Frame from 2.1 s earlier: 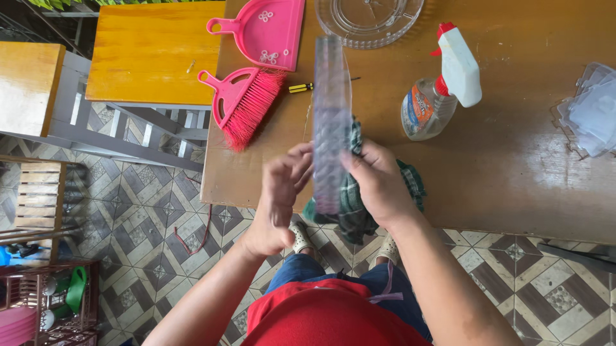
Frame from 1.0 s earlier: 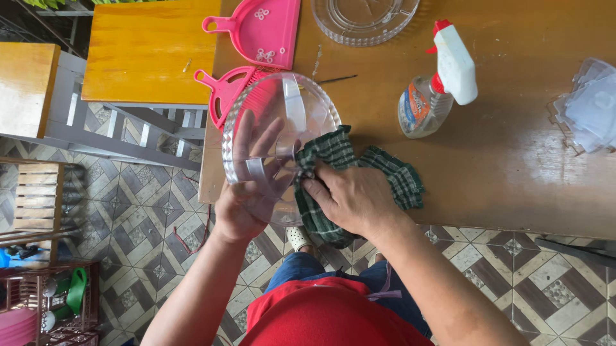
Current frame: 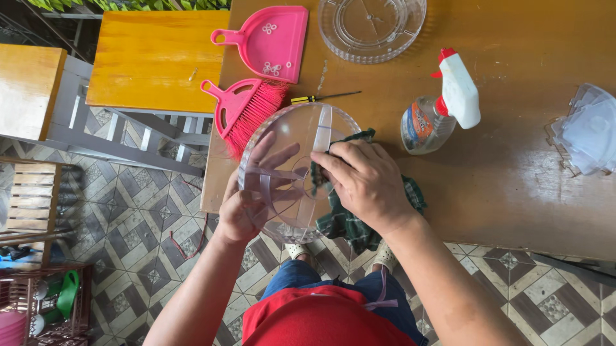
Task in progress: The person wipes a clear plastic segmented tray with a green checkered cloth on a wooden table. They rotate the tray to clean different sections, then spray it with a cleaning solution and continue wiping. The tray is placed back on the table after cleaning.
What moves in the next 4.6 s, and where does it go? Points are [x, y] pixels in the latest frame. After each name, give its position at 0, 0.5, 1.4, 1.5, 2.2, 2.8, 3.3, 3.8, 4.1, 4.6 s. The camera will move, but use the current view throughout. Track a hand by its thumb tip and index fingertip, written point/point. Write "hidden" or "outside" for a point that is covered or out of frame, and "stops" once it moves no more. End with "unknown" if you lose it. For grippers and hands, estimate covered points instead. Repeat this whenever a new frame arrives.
clear round segmented plastic tray: [303, 173] [304, 166] [317, 184] [316, 184] [315, 182] [314, 184] [318, 186] [313, 178] [306, 172] [306, 177]
green checkered cloth: [361, 197] [362, 192] [377, 183] [374, 178] [359, 169] [366, 170] [362, 173] [360, 185] [388, 182] [386, 170]
left hand: [252, 194]/[271, 136] [247, 191]/[274, 126] [270, 172]/[290, 151] [272, 173]/[296, 159] [272, 181]/[291, 166] [274, 189]/[294, 158] [268, 185]/[288, 157] [262, 193]/[280, 150] [252, 197]/[270, 146] [265, 196]/[276, 149]
right hand: [329, 174]/[321, 156] [362, 129]/[363, 116] [308, 158]/[318, 139] [297, 162]/[304, 141] [267, 182]/[268, 161] [277, 193]/[259, 147] [275, 192]/[265, 139] [352, 149]/[339, 139] [366, 159]/[366, 140] [315, 156]/[311, 148]

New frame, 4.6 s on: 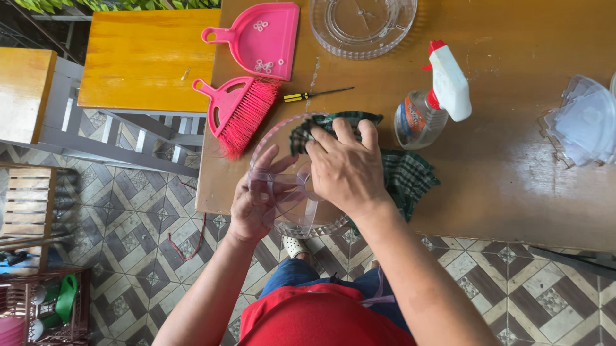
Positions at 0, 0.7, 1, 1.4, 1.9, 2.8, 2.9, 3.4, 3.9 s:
clear round segmented plastic tray: [306, 176] [307, 173] [306, 170] [295, 160] [300, 156] [285, 167] [282, 166] [234, 168] [210, 142]
green checkered cloth: [385, 168] [397, 174] [394, 175] [373, 179] [394, 176] stops
spray bottle with white and red trigger head: [430, 104] [430, 104] [430, 104] [430, 104] [430, 104] [430, 104] [441, 100] [343, 193] [290, 227]
left hand: [265, 195]/[276, 148] [263, 191]/[276, 143] [258, 188]/[273, 139] [237, 178]/[256, 131] [245, 170]/[266, 144] [263, 159]/[291, 137] [259, 156]/[286, 135] [210, 160]/[241, 142] [188, 133]/[212, 123]
right hand: [315, 155]/[311, 147] [343, 179]/[321, 139] [342, 173]/[324, 126] [385, 146]/[403, 107] [353, 168]/[360, 140] [415, 117]/[458, 58] [416, 103]/[435, 56] [322, 185]/[303, 164] [267, 223]/[253, 211]

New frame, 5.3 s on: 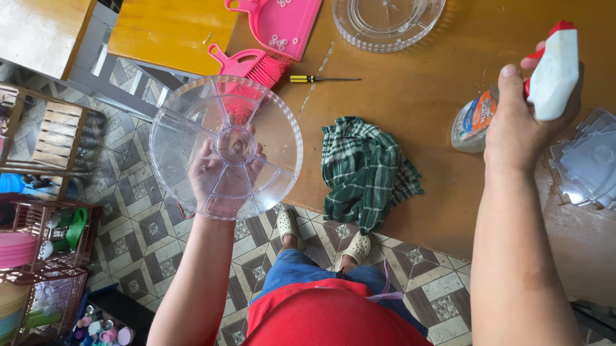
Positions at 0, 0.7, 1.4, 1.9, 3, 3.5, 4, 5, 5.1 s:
clear round segmented plastic tray: [228, 147] [251, 134] [272, 138] [269, 121] [227, 147] [255, 112] [236, 133] [237, 139] [236, 144]
green checkered cloth: [366, 173] [349, 170] [271, 157] [253, 154] [255, 131] [223, 154] [231, 154] [239, 167] [243, 168]
spray bottle with white and red trigger head: [510, 104] [498, 108] stops
left hand: [204, 142]/[230, 120] [232, 121]/[257, 108] [254, 148]/[271, 121] [235, 128]/[263, 109] [221, 121]/[267, 102] [203, 157]/[222, 118] [209, 132]/[235, 113] [201, 143]/[218, 119] [215, 139]/[237, 120]
right hand: [503, 76]/[537, 45] [353, 164]/[355, 163] [228, 182]/[237, 132] [213, 195]/[204, 150] [223, 145]/[249, 88] [192, 181]/[175, 136] [223, 182]/[211, 143] [220, 202]/[223, 168] [220, 197]/[219, 163]

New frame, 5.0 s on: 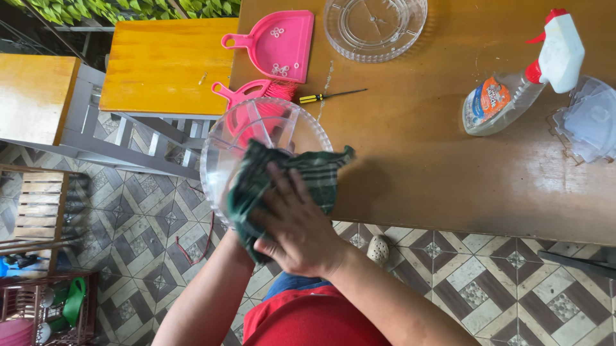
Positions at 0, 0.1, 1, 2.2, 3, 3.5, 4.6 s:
clear round segmented plastic tray: [267, 163] [262, 169] [267, 189] [255, 185] [214, 144] [277, 190] [290, 207]
green checkered cloth: [279, 190] [283, 191] [311, 166] [297, 156] [255, 175] [298, 155] [311, 168]
left hand: [234, 174]/[244, 148] [242, 168]/[259, 146] [269, 175]/[288, 170] [242, 168]/[255, 135] [210, 147]/[231, 125] [243, 168]/[245, 127] [289, 182]/[298, 154]
right hand: [264, 229]/[258, 194] [262, 224]/[253, 191] [252, 153]/[256, 114] [244, 161]/[246, 123] [207, 253]/[196, 224] [247, 205]/[240, 167] [278, 192]/[269, 153]

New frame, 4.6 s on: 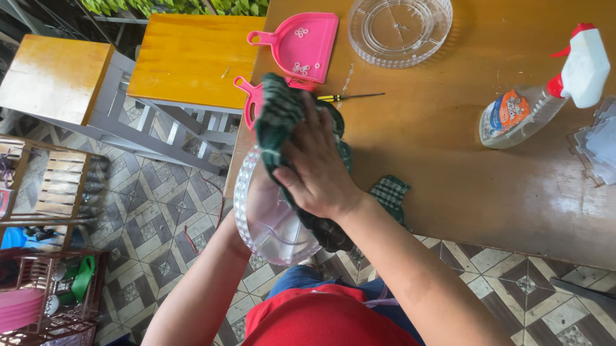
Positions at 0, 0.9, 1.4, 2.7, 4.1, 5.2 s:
clear round segmented plastic tray: [286, 197] [314, 199] [295, 203] [312, 186] [311, 155] [284, 159]
green checkered cloth: [308, 159] [360, 163] [344, 177] [376, 197] [353, 171] [328, 160]
left hand: [287, 173]/[299, 147] [316, 189]/[334, 159] [292, 199]/[297, 179] [231, 198]/[281, 155] [270, 188]/[262, 162] [247, 194]/[243, 169]
right hand: [274, 178]/[269, 140] [339, 120]/[317, 113] [316, 146]/[306, 117] [372, 160]/[379, 124] [311, 219]/[295, 190] [302, 172]/[295, 143]

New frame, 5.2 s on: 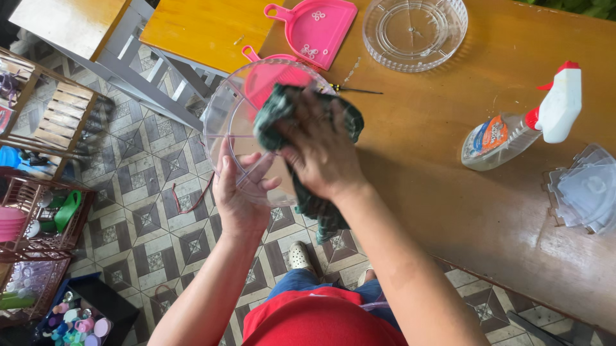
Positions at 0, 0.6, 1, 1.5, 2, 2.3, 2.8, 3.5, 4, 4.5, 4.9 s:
clear round segmented plastic tray: [269, 135] [288, 153] [286, 175] [330, 123] [330, 124] [351, 120] [354, 103] [318, 64] [397, 13] outside [600, 101]
green checkered cloth: [310, 144] [344, 140] [332, 176] [351, 179] [377, 157] [382, 162] [377, 160] [356, 163] [352, 181] stops
left hand: [222, 158]/[228, 135] [241, 147]/[254, 121] [271, 168]/[272, 153] [279, 163]/[274, 119] [283, 142]/[277, 144] [292, 156]/[297, 149] [301, 130]/[289, 109] [258, 71]/[260, 72] [365, 76]/[351, 71] [468, 133]/[485, 83] [480, 178]/[491, 141]
right hand: [281, 150]/[282, 121] [337, 110]/[328, 94] [308, 140]/[301, 111] [392, 140]/[391, 122] [418, 116]/[412, 90] [432, 120]/[426, 101] [431, 125]/[431, 105] [387, 102]/[389, 89] [409, 44]/[455, 9] outside outside

